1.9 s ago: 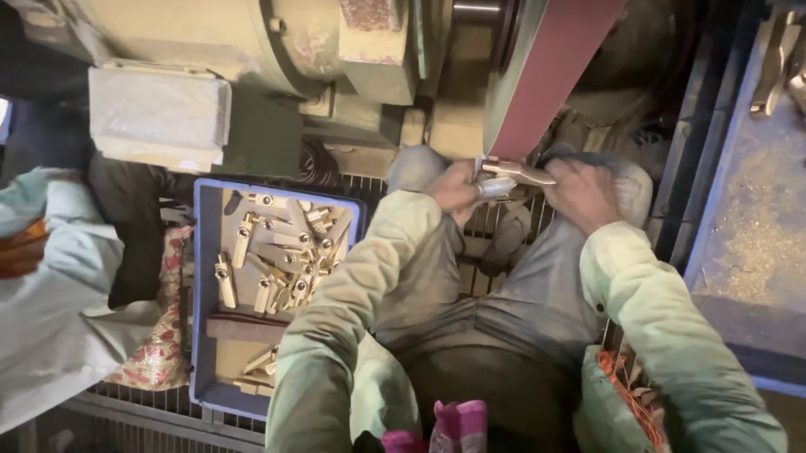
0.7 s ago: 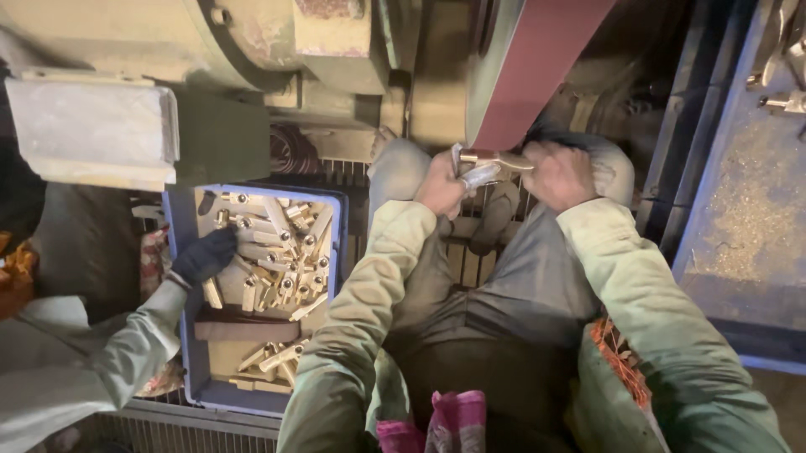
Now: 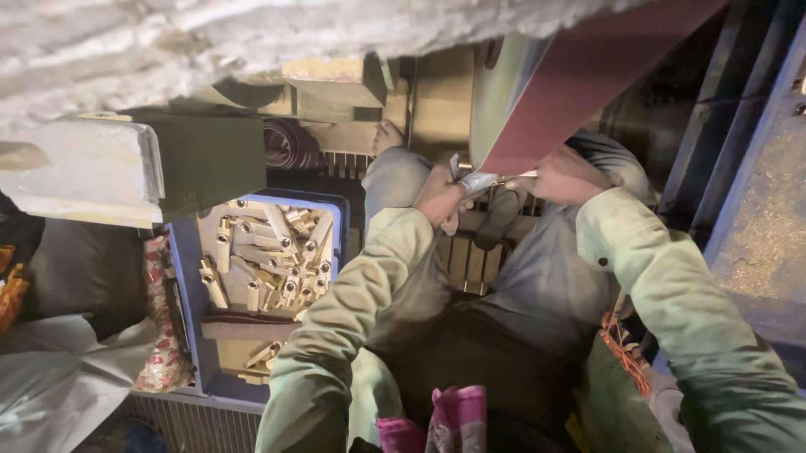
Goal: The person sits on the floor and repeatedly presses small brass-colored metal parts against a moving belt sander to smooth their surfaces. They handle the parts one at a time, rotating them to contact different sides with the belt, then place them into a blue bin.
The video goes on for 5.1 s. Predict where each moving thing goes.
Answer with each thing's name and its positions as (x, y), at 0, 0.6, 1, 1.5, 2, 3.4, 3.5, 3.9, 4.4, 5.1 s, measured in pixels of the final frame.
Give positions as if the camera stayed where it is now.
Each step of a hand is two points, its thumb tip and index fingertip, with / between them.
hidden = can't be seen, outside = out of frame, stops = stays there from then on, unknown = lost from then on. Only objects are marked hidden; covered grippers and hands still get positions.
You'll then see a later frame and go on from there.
brass lever handle: (504, 175) (510, 182) (525, 187) (531, 179) (524, 176) (529, 172) (529, 177) (534, 170) (520, 216) (530, 178)
left hand: (471, 186)/(480, 187) (494, 210)/(494, 185) (477, 196)/(490, 183) (493, 186)/(493, 173) (486, 179)/(488, 168) (490, 180)/(495, 162) (490, 183)/(496, 166) (484, 176)/(488, 163) (483, 215)/(486, 196) (487, 188)/(497, 168)
right hand: (511, 185)/(503, 158) (542, 185)/(543, 173) (540, 203)/(538, 201) (538, 189)/(535, 187) (531, 179)/(538, 164) (532, 189)/(541, 178) (533, 190)/(538, 176) (536, 184)/(545, 170) (529, 251)/(539, 224) (535, 196)/(531, 186)

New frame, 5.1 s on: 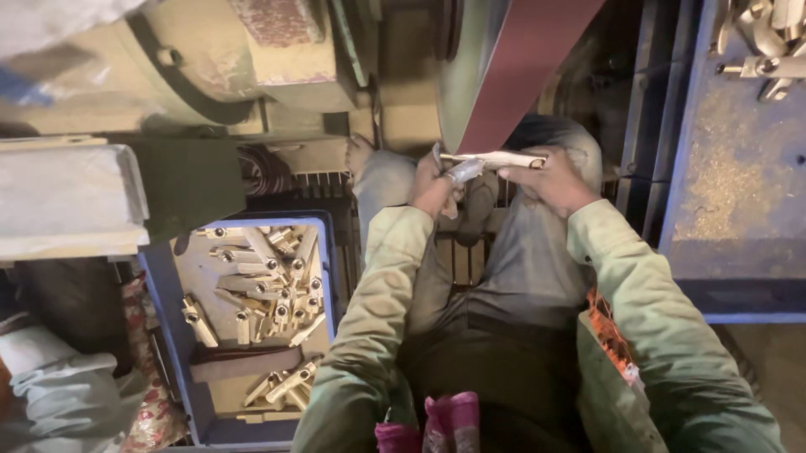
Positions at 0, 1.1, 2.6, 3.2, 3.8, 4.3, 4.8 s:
brass lever handle: (496, 159) (490, 201) (437, 161) (436, 167) (449, 206) (427, 159) (432, 159)
left hand: (458, 175)/(464, 155) (466, 224)/(458, 193) (408, 186)/(416, 158) (419, 194)/(414, 167) (440, 241)/(428, 203) (389, 187)/(393, 168) (406, 181)/(409, 162)
right hand: (503, 174)/(498, 166) (508, 220)/(505, 200) (451, 155)/(453, 154) (447, 169)/(447, 151) (489, 184)/(484, 196) (437, 163)/(433, 160) (443, 156)/(441, 150)

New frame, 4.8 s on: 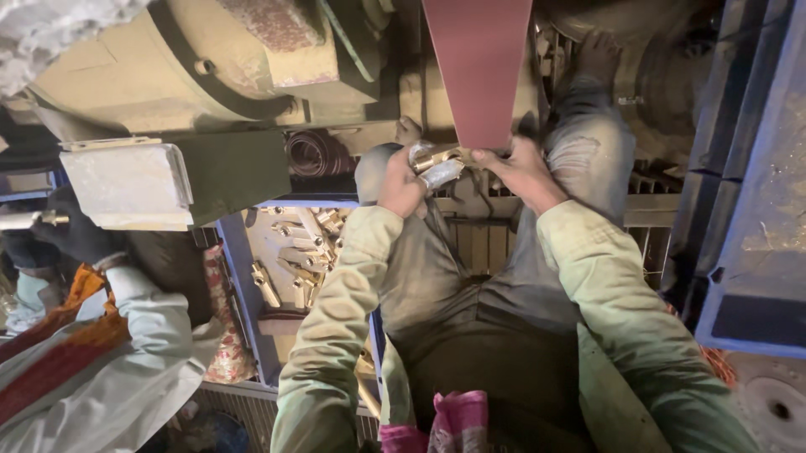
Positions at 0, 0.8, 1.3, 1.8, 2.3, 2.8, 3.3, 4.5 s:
brass lever handle: (461, 155) (455, 152) (462, 215) (460, 210) (452, 155) (463, 146) (306, 220) hidden
left hand: (433, 178)/(436, 158) (426, 174)/(425, 148) (426, 265)/(419, 235) (432, 243)/(426, 218) (410, 186)/(415, 155) (424, 169)/(432, 145) (299, 247)/(318, 245) (432, 237)/(420, 201)
right hand: (472, 151)/(473, 144) (467, 150)/(466, 147) (505, 208)/(522, 179) (490, 216)/(504, 183) (469, 156)/(467, 147) (478, 146)/(478, 136) outside (685, 243)/(699, 201)

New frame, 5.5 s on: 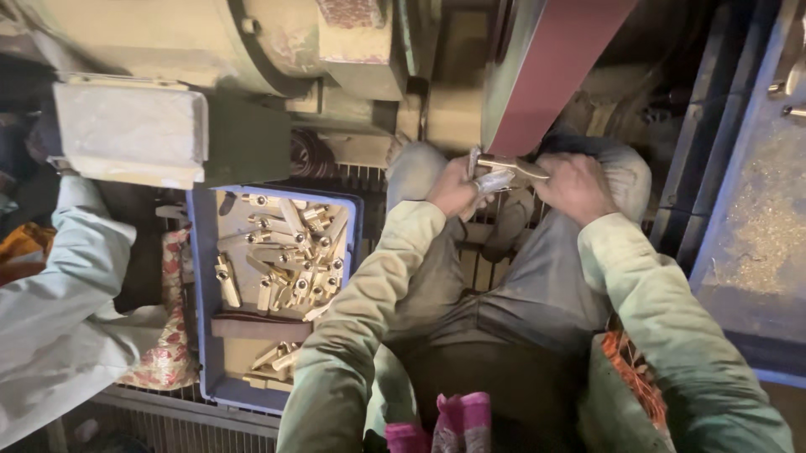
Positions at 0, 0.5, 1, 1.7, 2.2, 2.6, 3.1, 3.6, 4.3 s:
brass lever handle: (516, 169) (521, 167) (511, 166) (506, 171) (511, 163) (522, 167) (538, 160) stops
left hand: (493, 182)/(499, 174) (486, 179)/(497, 176) (492, 178)/(489, 177) (491, 180)/(490, 178) (488, 173)/(495, 170) (493, 179)/(497, 167) (497, 167)/(501, 165) (496, 172)/(503, 161) (498, 166)/(500, 158)
right hand: (532, 177)/(538, 171) (521, 176)/(522, 153) (524, 165)/(529, 159) (523, 170)/(526, 161) (527, 164)/(525, 147) (536, 179)/(540, 160) (546, 177)/(542, 176) (540, 166)/(534, 156) (538, 169)/(537, 168)

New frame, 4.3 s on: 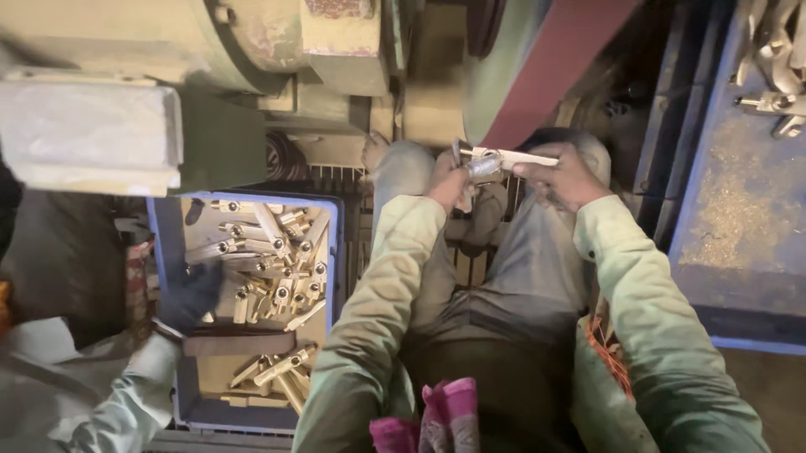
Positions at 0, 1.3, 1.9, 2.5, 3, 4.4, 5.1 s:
brass lever handle: (511, 157) (508, 159) (512, 185) (514, 164) (502, 161) (450, 163) (451, 162)
left hand: (475, 166)/(477, 159) (472, 165)/(472, 164) (467, 193)/(482, 184) (480, 178)/(483, 168) (468, 176)/(473, 169) (421, 187)/(425, 171) (423, 179)/(428, 164)
right hand: (516, 169)/(514, 168) (517, 165)/(524, 155) (519, 207)/(528, 194) (519, 179)/(518, 171) (506, 170)/(512, 157) (471, 170)/(464, 159) (467, 166)/(465, 162)

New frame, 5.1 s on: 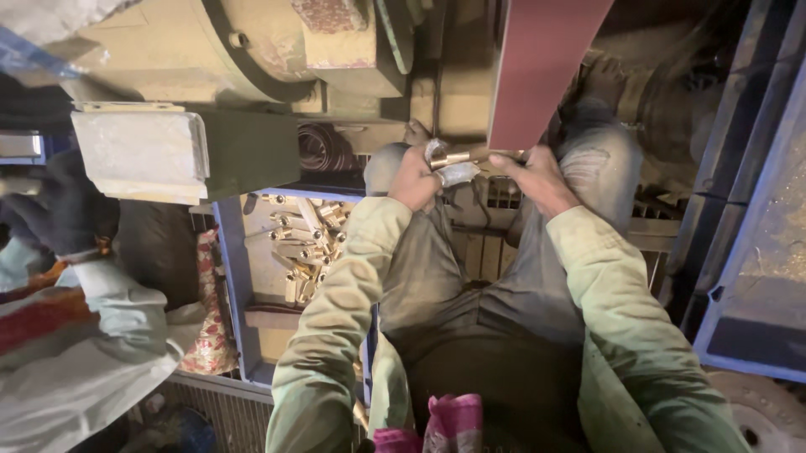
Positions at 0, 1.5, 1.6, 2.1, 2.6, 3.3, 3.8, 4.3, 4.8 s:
brass lever handle: (476, 156) (485, 211) (481, 198) (468, 153) (473, 150) (469, 148) (396, 178) (321, 215) hidden
left hand: (443, 175)/(450, 159) (471, 248)/(466, 207) (471, 233)/(461, 198) (433, 174)/(436, 166) (444, 170)/(452, 153) (442, 166)/(441, 144) (365, 206)/(364, 184) (310, 233)/(335, 227) (424, 197)/(437, 186)
right hand: (493, 159)/(493, 155) (534, 201)/(527, 192) (532, 177)/(520, 191) (485, 154)/(481, 149) (495, 150)/(492, 148) (488, 144)/(489, 136) (581, 164)/(586, 164) outside outside

